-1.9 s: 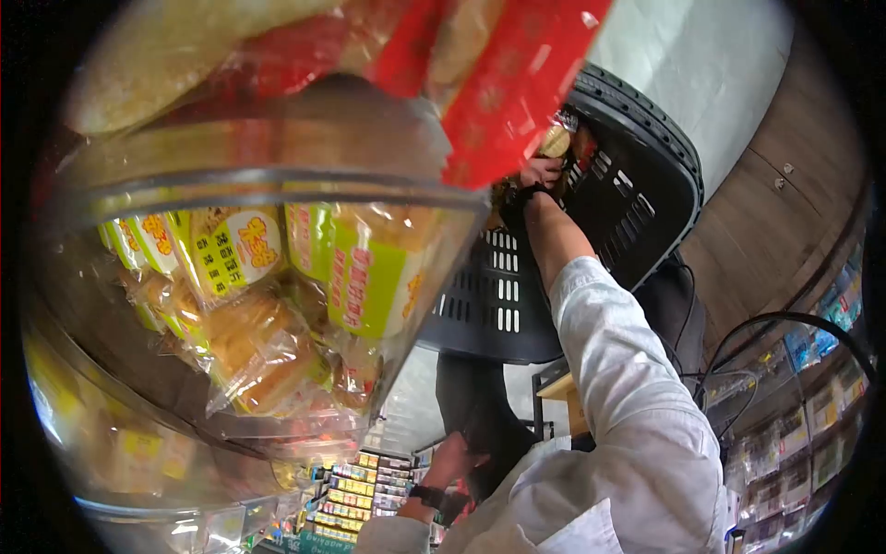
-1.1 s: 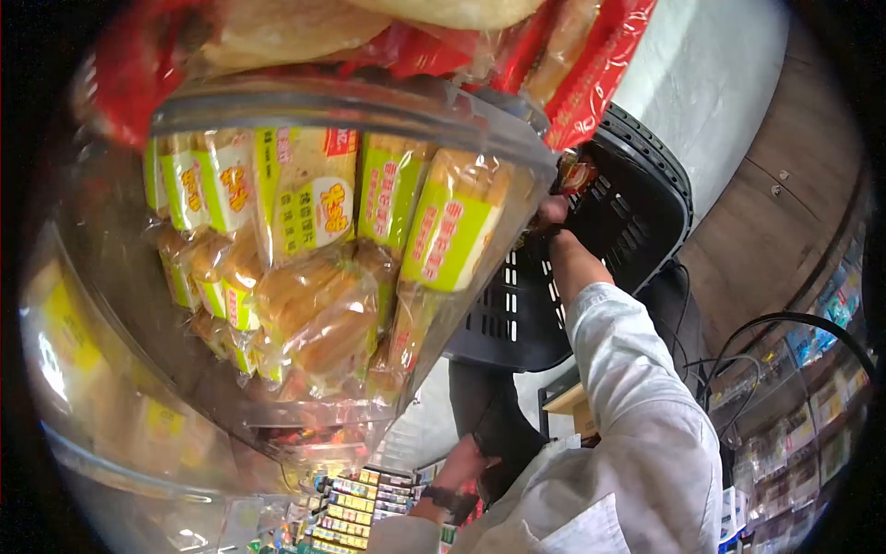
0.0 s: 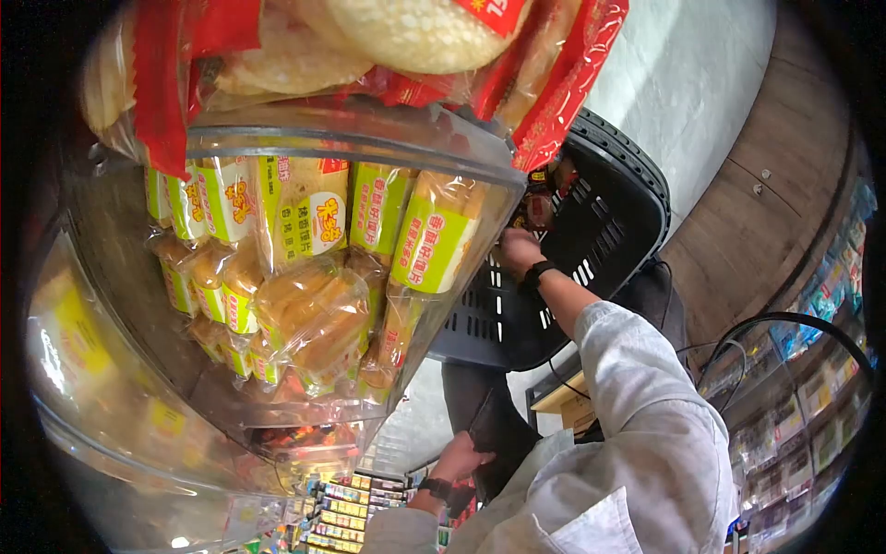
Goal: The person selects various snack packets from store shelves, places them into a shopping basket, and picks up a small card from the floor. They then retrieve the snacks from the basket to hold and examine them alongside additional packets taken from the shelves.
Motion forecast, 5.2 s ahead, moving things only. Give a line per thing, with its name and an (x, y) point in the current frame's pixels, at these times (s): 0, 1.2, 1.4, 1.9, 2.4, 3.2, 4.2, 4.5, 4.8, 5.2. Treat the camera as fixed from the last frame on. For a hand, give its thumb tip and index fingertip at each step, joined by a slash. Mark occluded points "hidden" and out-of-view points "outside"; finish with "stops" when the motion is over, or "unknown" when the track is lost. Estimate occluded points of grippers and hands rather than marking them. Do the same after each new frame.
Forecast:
bunch of orange and green snack packets: hidden hidden (500, 234) (530, 250) outside outside outside outside hidden hidden
left hand: (493, 454)/(491, 441) (488, 462)/(481, 444) (498, 456)/(489, 440) (496, 437)/(482, 416) outside/(407, 537) outside outside outside unknown
right hand: (500, 247)/(502, 243) (507, 185)/(495, 174) (518, 202)/(506, 189) (531, 266)/(552, 236) outside outside outside outside unknown

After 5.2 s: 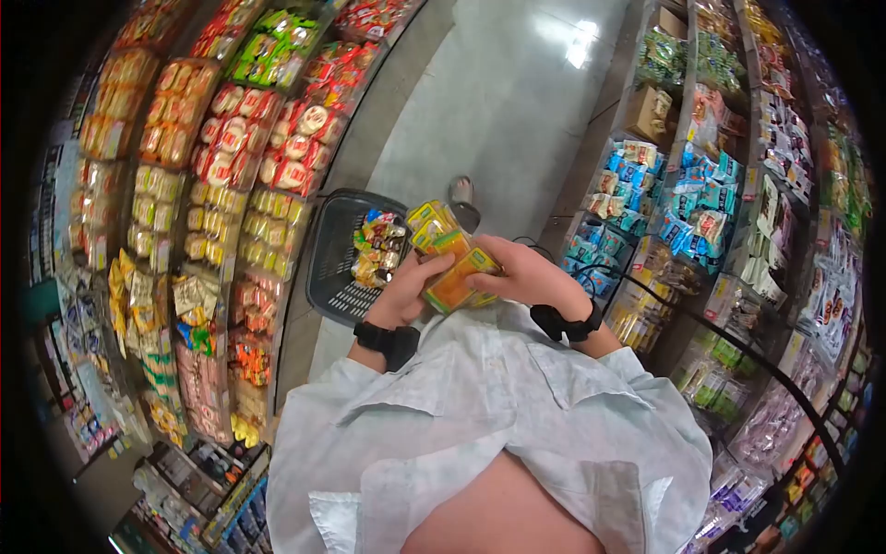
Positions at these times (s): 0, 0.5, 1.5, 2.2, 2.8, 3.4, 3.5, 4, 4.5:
bunch of orange and green snack packets: (451, 256) (491, 81) outside outside outside outside outside outside outside
orange snack packet with green edges: hidden (502, 124) outside outside outside outside stops
left hand: (449, 253)/(455, 237) (492, 82)/(500, 80) outside outside outside outside outside outside outside
right hand: (472, 281)/(473, 252) (514, 95)/(516, 77) outside outside outside outside outside outside outside

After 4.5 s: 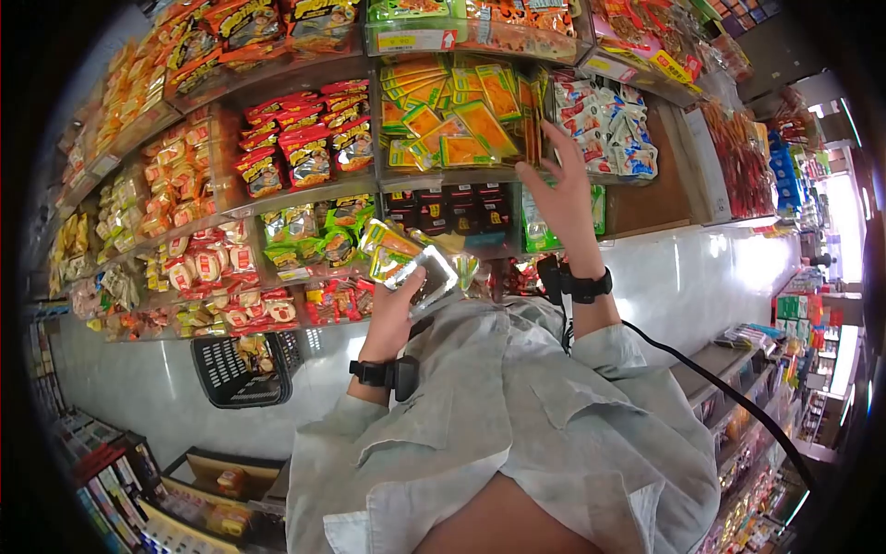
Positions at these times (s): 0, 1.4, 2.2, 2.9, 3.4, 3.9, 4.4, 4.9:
bunch of orange and green snack packets: (410, 263) (472, 341) (348, 319) (367, 295) (470, 267) (466, 178) (439, 228) (382, 285)
dark snack packet with silver back: (428, 277) (519, 309) (440, 233) (432, 223) hidden hidden hidden hidden
orange snack packet with green edges: hidden hidden hidden hidden hidden (459, 118) (437, 125) (437, 125)
orange snack packet with green edges: hidden hidden hidden hidden hidden hidden (478, 197) (424, 166)
left hand: (420, 272)/(419, 259) (472, 336)/(466, 326) (340, 319)/(345, 310) (364, 295)/(366, 285) (477, 277)/(463, 260) (474, 178)/(458, 164) (450, 230)/(439, 215) (382, 286)/(380, 271)
right hand: (525, 164)/(539, 135) (531, 289)/(528, 284) (441, 242)/(439, 226) (432, 241)/(427, 225) (488, 254)/(484, 233) (516, 132)/(503, 115) (473, 210)/(466, 189) (465, 170)/(465, 142)

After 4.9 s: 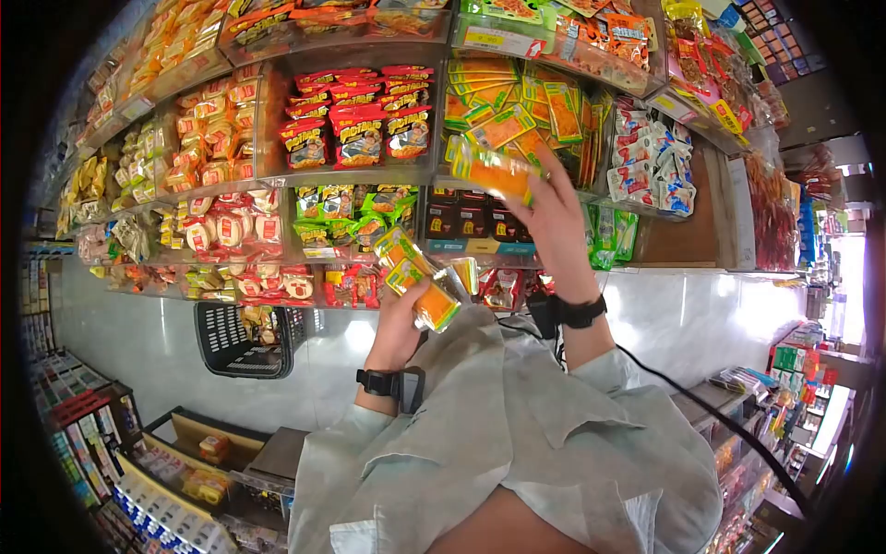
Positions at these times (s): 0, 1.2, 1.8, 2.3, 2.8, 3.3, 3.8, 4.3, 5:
bunch of orange and green snack packets: (421, 281) (426, 295) (462, 278) (458, 283) (436, 293) (432, 294) (436, 294) (439, 297) (428, 290)
orange snack packet with green edges: (496, 172) (481, 151) (478, 151) (477, 158) stops
orange snack packet with green edges: hidden hidden hidden (511, 99) (489, 147) (471, 154) (469, 157) (471, 144) (473, 125)
left hand: (422, 283)/(420, 266) (430, 299)/(421, 281) (465, 283)/(453, 267) (463, 286)/(452, 268) (437, 298)/(432, 282) (434, 296)/(429, 280) (436, 299)/(432, 282) (441, 300)/(435, 286) (431, 293)/(423, 280)
right hand: (532, 182)/(533, 154) (500, 167)/(521, 122) (501, 161)/(520, 139) (534, 114)/(556, 112) (508, 157)/(518, 128) (486, 165)/(487, 125) (487, 160)/(483, 142) (552, 172)/(548, 152) (530, 133)/(528, 111)

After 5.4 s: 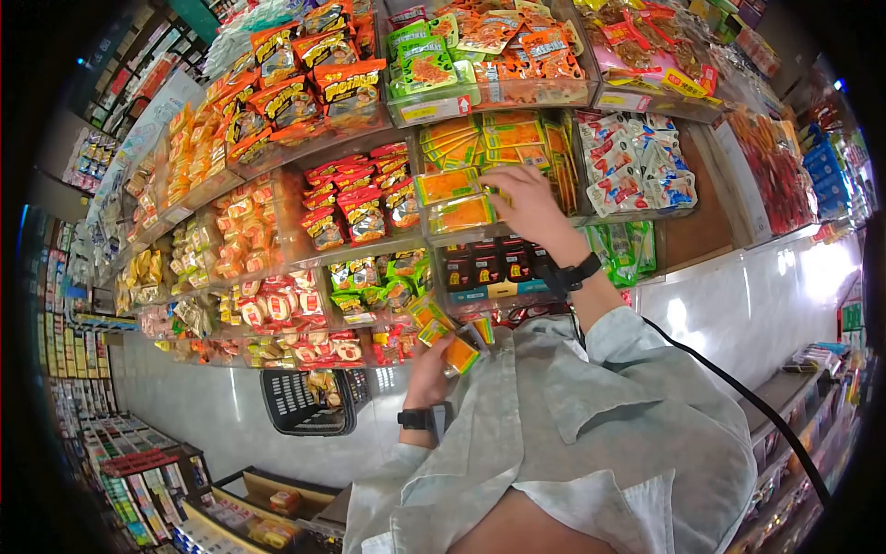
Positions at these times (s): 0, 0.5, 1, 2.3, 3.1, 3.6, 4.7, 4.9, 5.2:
bunch of orange and green snack packets: (447, 334) (437, 345) (446, 347) (434, 343) (467, 333) (462, 331) (429, 348) (452, 350) (480, 338)
orange snack packet with green edges: hidden hidden hidden (474, 336) (532, 166) (527, 203) (544, 139) hidden hidden
left hand: (450, 336)/(447, 326) (439, 345)/(435, 336) (447, 347)/(447, 339) (440, 350)/(440, 331) (475, 338)/(469, 322) (470, 339)/(466, 323) (432, 352)/(428, 338) (457, 355)/(452, 339) (488, 344)/(478, 324)
right hand: (497, 200)/(486, 178) (488, 203)/(487, 183) (530, 197)/(531, 186) (472, 343)/(470, 328) (532, 191)/(548, 163) (527, 238)/(536, 203) (536, 171)/(553, 144) (530, 175)/(543, 147) (532, 213)/(533, 189)

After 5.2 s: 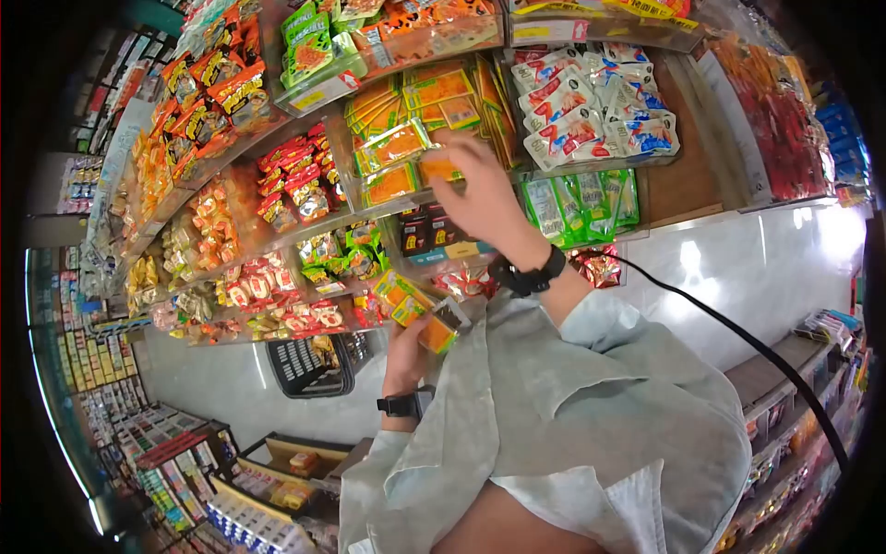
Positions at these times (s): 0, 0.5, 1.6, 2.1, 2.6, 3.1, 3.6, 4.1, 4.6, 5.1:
bunch of orange and green snack packets: (419, 310) (486, 279) (420, 297) (371, 312) (353, 317) (368, 309) (388, 312) (480, 321) (476, 334) (393, 322)
dark snack packet with silver back: hidden (515, 291) (449, 302) (415, 291) (405, 256) (427, 236) hidden hidden hidden hidden
orange snack packet with green edges: hidden hidden hidden hidden hidden hidden (405, 297) (513, 300) (492, 283) (326, 160)
left hand: (426, 317)/(418, 296) (492, 287)/(485, 267) (417, 303)/(420, 288) (369, 316)/(371, 304) (348, 323)/(350, 308) (360, 312)/(365, 301) (384, 318)/(385, 302) (485, 330)/(480, 309) (484, 340)/(482, 322) (396, 328)/(395, 312)
right hand: (437, 183)/(434, 156) (503, 260)/(501, 249) (453, 302)/(456, 283) (428, 286)/(433, 274) (407, 275)/(404, 262) (415, 272)/(414, 244) (414, 292)/(412, 280) (516, 304)/(517, 291) (507, 301)/(503, 281) (378, 198)/(384, 158)

